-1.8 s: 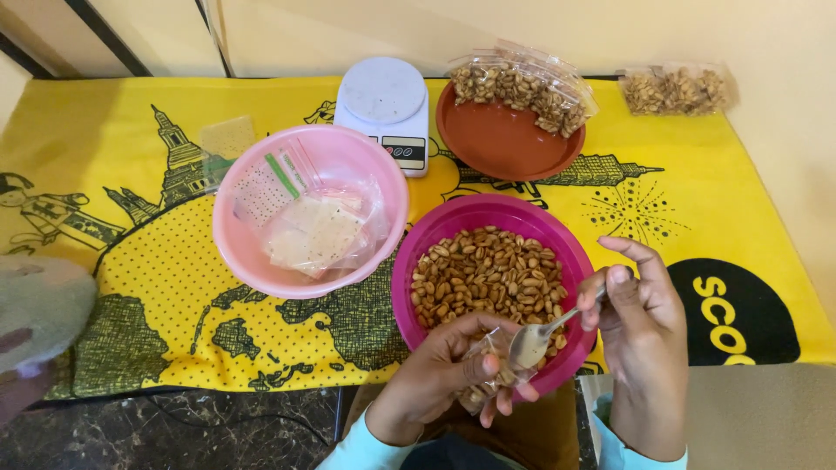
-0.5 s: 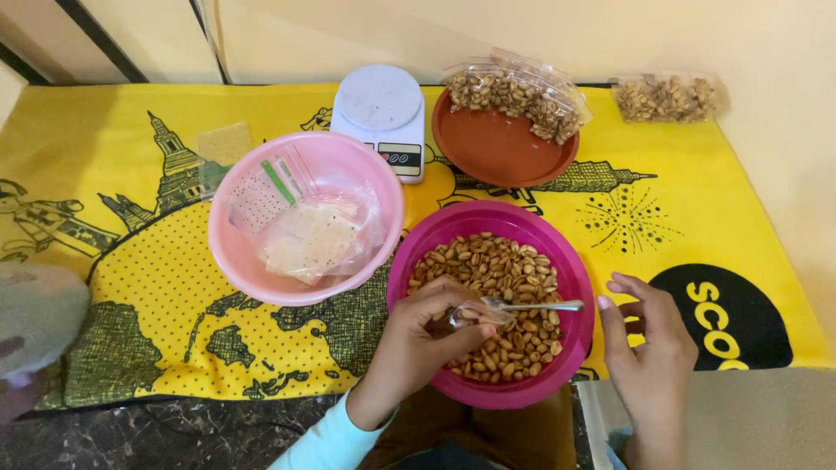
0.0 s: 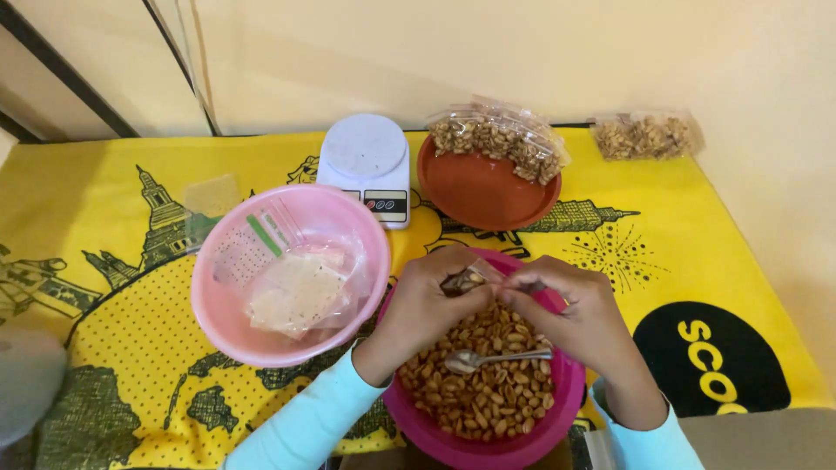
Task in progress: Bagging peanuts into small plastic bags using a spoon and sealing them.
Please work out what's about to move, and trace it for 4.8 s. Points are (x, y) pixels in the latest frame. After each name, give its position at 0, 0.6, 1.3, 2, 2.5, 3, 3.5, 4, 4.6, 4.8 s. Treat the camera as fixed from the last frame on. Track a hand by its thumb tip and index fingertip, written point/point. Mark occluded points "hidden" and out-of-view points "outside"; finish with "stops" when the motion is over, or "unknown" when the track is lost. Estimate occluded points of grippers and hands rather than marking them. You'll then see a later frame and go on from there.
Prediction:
small clear zip bag of peanuts: (470, 278) (465, 232) (458, 229) (461, 228) (458, 223) (458, 227) (461, 228) (530, 157) stops
left hand: (496, 289)/(498, 282) (476, 225)/(474, 221) (452, 214)/(455, 213) (456, 216)/(459, 214) (451, 213)/(459, 207) (448, 216)/(452, 212) (441, 213)/(445, 213) (459, 220)/(454, 226) (487, 241)/(473, 259) (456, 241)/(456, 249)
right hand: (504, 296)/(501, 291) (488, 234)/(486, 230) (467, 223)/(466, 213) (470, 220)/(468, 215) (464, 219)/(464, 213) (467, 227)/(471, 222) (487, 230)/(491, 227) (551, 157)/(549, 159) (527, 142)/(542, 147) (527, 206)/(524, 209)

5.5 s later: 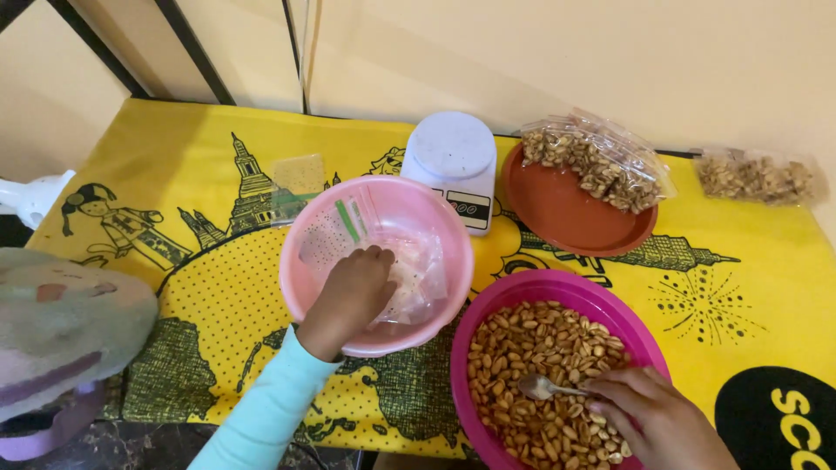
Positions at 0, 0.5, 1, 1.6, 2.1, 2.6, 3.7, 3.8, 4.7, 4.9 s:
metal spoon: (567, 390) (576, 392) (579, 394) (579, 396) (581, 393) (576, 405) (572, 413) (573, 414) (584, 422) (563, 394)
small clear zip bag: hidden hidden hidden hidden hidden (407, 264) (567, 405) (574, 427) (579, 427) (581, 429)
left hand: (392, 284)/(387, 272) (384, 296)/(392, 272) (379, 288)/(411, 237) (385, 298)/(397, 277) (383, 297)/(396, 280) (406, 269)/(397, 267) (548, 414)/(575, 395) (558, 430)/(596, 407) (566, 431)/(593, 390) (561, 438)/(601, 405)
right hand: (593, 413)/(584, 385) (602, 419)/(597, 393) (606, 424)/(601, 409) (601, 429)/(598, 411) (608, 427)/(605, 405) (596, 440)/(574, 417) (577, 439)/(578, 410) (568, 443)/(567, 415) (589, 445)/(591, 439) (582, 447)/(582, 424)

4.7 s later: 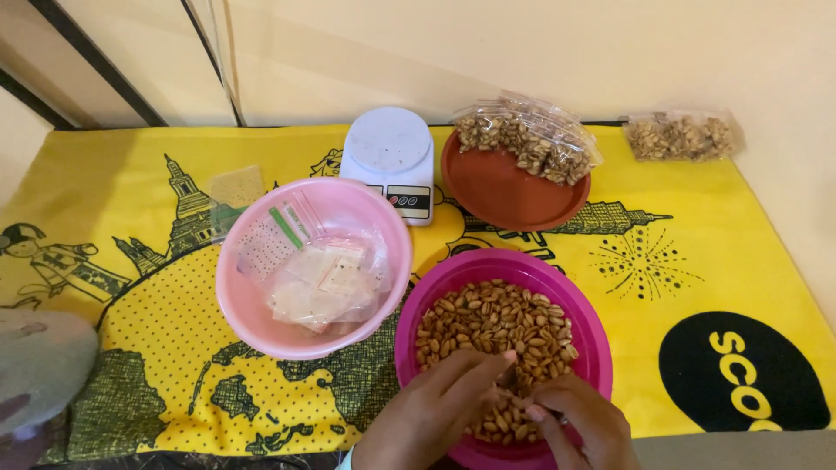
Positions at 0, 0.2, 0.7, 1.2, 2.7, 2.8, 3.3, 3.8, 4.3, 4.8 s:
metal spoon: (522, 389) (505, 366) (506, 360) (510, 366) (516, 369) (515, 369) (528, 365) (516, 375) (526, 385) (578, 398)
small clear zip bag: (512, 394) (517, 397) (521, 389) (500, 368) (497, 366) (493, 371) (511, 387) (527, 398) (529, 407) (482, 382)
left hand: (494, 399)/(510, 355) (493, 407)/(522, 368) (514, 392)/(521, 372) (524, 402)/(512, 384) (510, 402)/(506, 387) (508, 403)/(508, 394) (509, 413)/(517, 396) (524, 417)/(535, 404) (532, 423)/(524, 405) (509, 402)/(486, 346)
right hand: (528, 410)/(532, 404) (526, 415)/(526, 392) (519, 412)/(526, 402) (525, 416)/(533, 389) (517, 413)/(516, 399) (516, 414)/(518, 402) (535, 405)/(538, 394) (532, 417)/(538, 401) (535, 417)/(543, 403) (688, 419)/(626, 405)

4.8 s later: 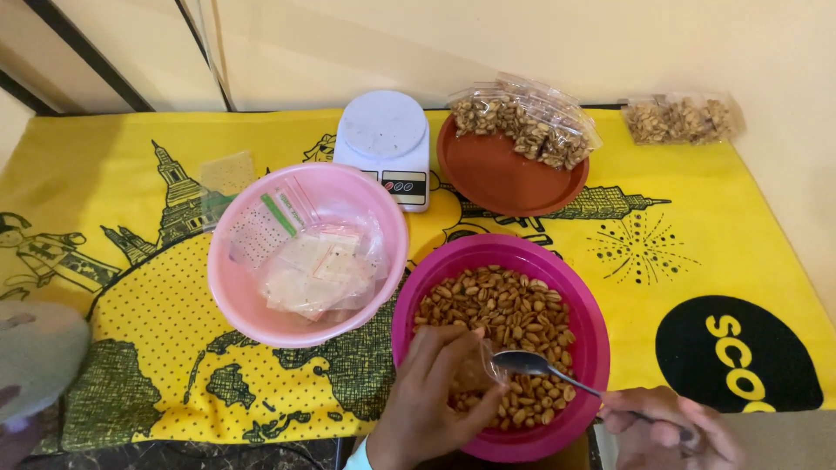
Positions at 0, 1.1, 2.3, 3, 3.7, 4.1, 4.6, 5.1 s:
metal spoon: (575, 384) (530, 336) (572, 341) (542, 326) (534, 375) (554, 313) (509, 324) (578, 324)
small clear zip bag: (478, 369) (445, 347) (468, 356) (454, 354) (480, 370) (443, 362) (431, 346) (462, 367)
left hand: (506, 389)/(483, 333) (458, 352)/(445, 321) (486, 365)/(469, 325) (470, 364)/(452, 325) (497, 377)/(476, 337) (455, 370)/(444, 330) (429, 349)/(435, 320) (489, 385)/(467, 334)
right hand: (684, 403)/(623, 390) (559, 336)/(541, 317) (642, 371)/(629, 343) (586, 310)/(568, 286) (571, 389)/(555, 342) (604, 330)/(582, 301) (542, 304)/(520, 287) (656, 307)/(637, 276)

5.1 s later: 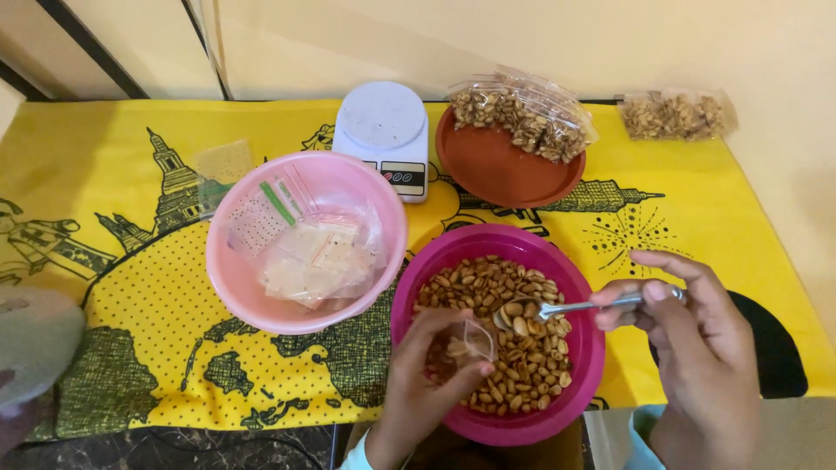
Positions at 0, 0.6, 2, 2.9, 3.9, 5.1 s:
metal spoon: (577, 307) (568, 327) (570, 351) (553, 372) (580, 339) (584, 303)
small clear zip bag: (464, 349) (491, 348) (514, 374) (502, 370) (467, 356) (446, 334)
left hand: (490, 366)/(468, 316) (504, 372)/(502, 315) (483, 353)/(510, 349) (483, 336)/(527, 330) (444, 330)/(492, 325) (437, 314)/(455, 299)
right hand: (653, 289)/(635, 260) (634, 330)/(606, 293) (635, 345)/(606, 313) (616, 425)/(595, 366) (702, 371)/(692, 333) (636, 277)/(618, 259)

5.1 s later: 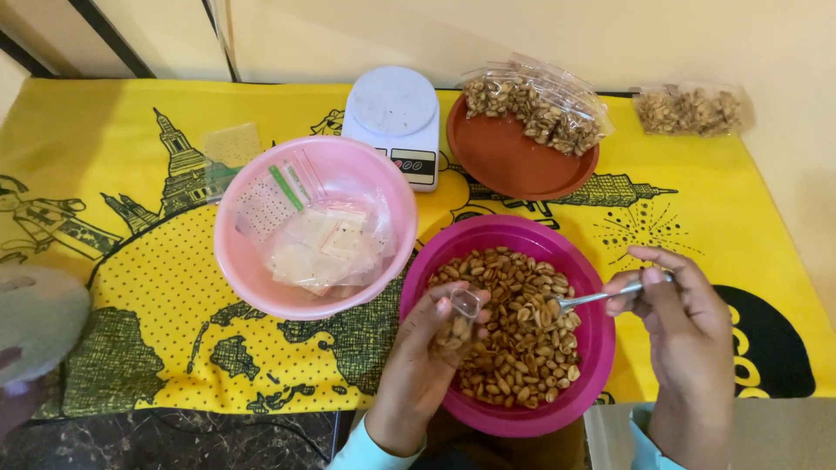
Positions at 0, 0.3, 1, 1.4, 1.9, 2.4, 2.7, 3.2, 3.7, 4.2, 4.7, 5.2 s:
metal spoon: (596, 296) (606, 290) (562, 336) (557, 351) (585, 343) (568, 349) (583, 344) (564, 321) (526, 320) (526, 318) (535, 315) (606, 302)
small clear zip bag: (456, 324) (488, 345) (496, 358) (501, 364) (491, 358) (489, 353) (491, 354) (447, 333) (447, 328) (449, 327) (449, 324) (488, 346)
left hand: (448, 303)/(466, 289) (481, 318)/(502, 310) (491, 324)/(527, 328) (494, 328)/(527, 331) (486, 323)/(518, 328) (477, 317)/(522, 334) (479, 319)/(518, 334) (432, 314)/(455, 304) (438, 312)/(450, 297) (438, 309)/(452, 296) (438, 308)/(450, 294) (475, 316)/(503, 316)
right hand: (650, 271)/(632, 253) (669, 263)/(656, 239) (635, 340)/(607, 305) (622, 357)/(595, 316) (692, 371)/(673, 336) outside/(621, 378) (668, 401)/(619, 383) (592, 290)/(581, 271) (560, 308)/(544, 281) (553, 306)/(545, 270) (569, 296)/(569, 255) (674, 289)/(687, 238)

